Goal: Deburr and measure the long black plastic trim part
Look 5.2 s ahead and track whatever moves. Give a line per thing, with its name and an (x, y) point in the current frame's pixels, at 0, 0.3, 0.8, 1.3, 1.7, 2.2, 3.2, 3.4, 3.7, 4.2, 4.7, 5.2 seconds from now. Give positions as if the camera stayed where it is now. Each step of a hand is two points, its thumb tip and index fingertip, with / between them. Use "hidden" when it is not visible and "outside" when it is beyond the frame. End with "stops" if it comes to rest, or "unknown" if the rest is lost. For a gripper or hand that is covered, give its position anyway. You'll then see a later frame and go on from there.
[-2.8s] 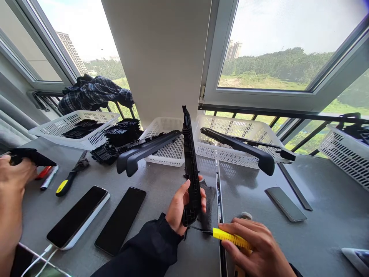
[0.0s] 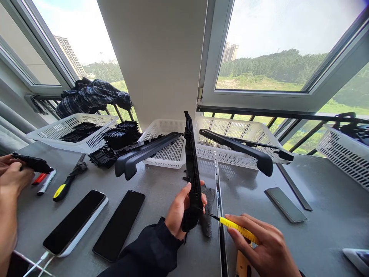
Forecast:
yellow-handled deburring tool: (234, 226) (233, 229) (236, 230) (234, 228) (234, 232) (234, 232) (235, 221) (233, 226) (236, 221) (233, 221) (233, 219) (230, 218)
left hand: (191, 181)/(204, 184) (188, 180)/(200, 181) (185, 177)/(197, 179) (188, 179)/(201, 181) (188, 179)/(201, 182) (187, 180)/(201, 182) (185, 177)/(197, 179) (187, 178)/(199, 181) (187, 179)/(199, 182) (187, 179)/(197, 181) (190, 180)/(199, 184) (191, 181)/(200, 184)
right hand: (230, 227)/(223, 221) (230, 232)/(225, 223) (230, 232)/(225, 224) (232, 233)/(226, 222) (230, 234)/(226, 229) (230, 234)/(227, 229) (230, 225)/(224, 218) (228, 228)/(223, 220) (229, 224)/(224, 218) (227, 222)/(221, 218) (228, 220)/(222, 215) (225, 219)/(220, 214)

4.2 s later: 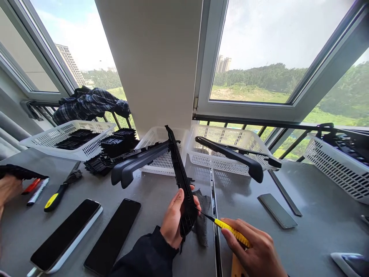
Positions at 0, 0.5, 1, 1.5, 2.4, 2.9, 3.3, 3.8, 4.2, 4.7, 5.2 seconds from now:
long black plastic trim part: (182, 180) (183, 180) (183, 180) (176, 179) (181, 182) (182, 182) (188, 183) (198, 187) (202, 190) (210, 197) (216, 204)
yellow-handled deburring tool: (228, 229) (228, 226) (224, 225) (221, 225) (220, 229) (220, 228) (225, 223) (235, 229) (237, 227) (244, 219) (252, 215)
left hand: (183, 187)/(193, 189) (186, 187)/(195, 191) (187, 189)/(196, 191) (182, 190)/(189, 190) (185, 190)/(193, 194) (185, 190)/(195, 195) (188, 190)/(198, 197) (196, 195)/(208, 205) (203, 202)/(211, 210) (212, 225)/(218, 225) (214, 236)/(222, 234)
right hand: (222, 230)/(217, 225) (222, 228)/(217, 222) (220, 226)/(215, 222) (216, 229)/(211, 224) (216, 233)/(210, 225) (216, 231)/(211, 224) (219, 227)/(214, 223) (229, 227)/(225, 232) (231, 224)/(230, 232) (239, 215)/(234, 218) (247, 211)/(244, 217)

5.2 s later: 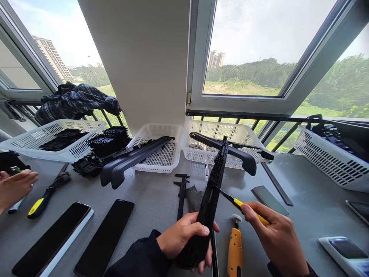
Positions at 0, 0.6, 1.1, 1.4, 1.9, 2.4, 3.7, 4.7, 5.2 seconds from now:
long black plastic trim part: (210, 200) (210, 201) (202, 195) (208, 202) (208, 200) (208, 203) (196, 193) (211, 204) (205, 199)
yellow-handled deburring tool: (246, 209) (247, 210) (236, 228) (238, 221) (240, 222) (238, 217) (236, 224) (242, 218) (238, 225)
left hand: (209, 233)/(218, 229) (202, 233)/(216, 230) (198, 230)/(212, 210) (202, 239)/(219, 220) (203, 237)/(217, 220) (205, 241)/(219, 222) (200, 219)/(207, 209) (221, 237)/(220, 239) (210, 221)/(218, 216)
right hand: (242, 205)/(238, 211) (242, 208)/(239, 210) (229, 225)/(229, 230) (233, 219)/(231, 220) (233, 220)/(230, 222) (234, 215)/(230, 217) (230, 221)/(229, 226) (238, 218)/(233, 215) (233, 221)/(230, 221)

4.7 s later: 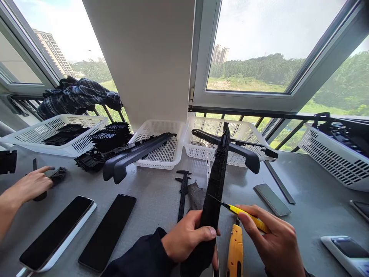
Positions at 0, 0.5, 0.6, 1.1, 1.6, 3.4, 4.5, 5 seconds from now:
long black plastic trim part: (213, 200) (206, 195) (204, 196) (198, 202) (200, 203) (201, 207) stops
yellow-handled deburring tool: (243, 215) (239, 221) (245, 213) (238, 216) (237, 219) (228, 220) (232, 219) (233, 218)
left hand: (222, 233)/(221, 234) (211, 217)/(219, 212) (210, 219)/(216, 205) (191, 195)/(207, 208) (196, 203)/(210, 211) (197, 197)/(202, 196) (194, 194)/(197, 192) unknown
right hand: (239, 214)/(234, 212) (234, 217)/(231, 218) (240, 211)/(234, 210) (231, 210)/(227, 217) (229, 213)/(226, 222) (226, 217)/(220, 228) (227, 212)/(226, 228) (229, 212)/(226, 227)

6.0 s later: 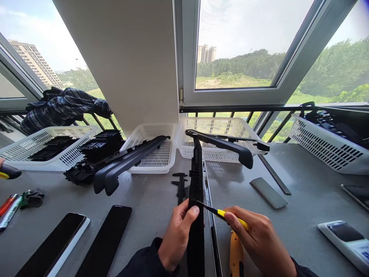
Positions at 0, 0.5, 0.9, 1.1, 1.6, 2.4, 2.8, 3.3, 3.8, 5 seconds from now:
long black plastic trim part: (197, 214) (201, 224) (196, 225) (200, 227) (199, 228) (197, 235) (197, 235) (199, 237) (198, 236) (195, 230)
yellow-handled deburring tool: (229, 218) (240, 206) (234, 220) (239, 213) (240, 213) (237, 216) (236, 218) (232, 222) (233, 221) (219, 222)
left hand: (200, 203)/(199, 218) (207, 217)/(209, 228) (200, 206)/(207, 212) (206, 207)/(210, 215) (211, 211)/(211, 221) (205, 208)/(206, 222) (206, 209)/(206, 222) (211, 211)/(214, 224) (208, 209)/(209, 222) (180, 195)/(189, 192)
right hand: (223, 215)/(222, 227) (235, 203)/(230, 206) (226, 214)/(224, 222) (233, 210)/(229, 216) (233, 210)/(230, 215) (231, 214)/(228, 218) (230, 213)/(228, 220) (225, 220)/(223, 223) (226, 218)/(223, 223) (217, 223)/(209, 222)

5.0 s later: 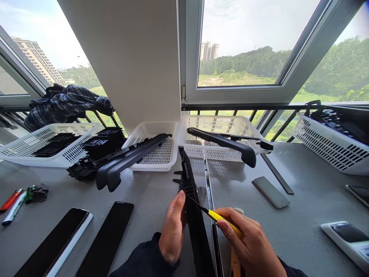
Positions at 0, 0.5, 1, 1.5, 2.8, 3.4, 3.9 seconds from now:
long black plastic trim part: (197, 227) (191, 223) (194, 225) (199, 227) (204, 228) (199, 227) (199, 229)
yellow-handled deburring tool: (221, 220) (223, 216) (221, 218) (218, 223) (222, 232) (235, 213) (241, 217)
left hand: (181, 192)/(190, 190) (177, 188)/(189, 186) (184, 191)/(190, 198) (184, 190)/(186, 198) (192, 194)/(195, 199) (189, 193)/(194, 199) (201, 200)/(200, 214)
right hand: (218, 221)/(210, 219) (221, 217)/(214, 215) (220, 219)/(212, 215) (217, 230)/(211, 217) (222, 238)/(211, 223) (235, 216)/(225, 204) (234, 210)/(237, 228)

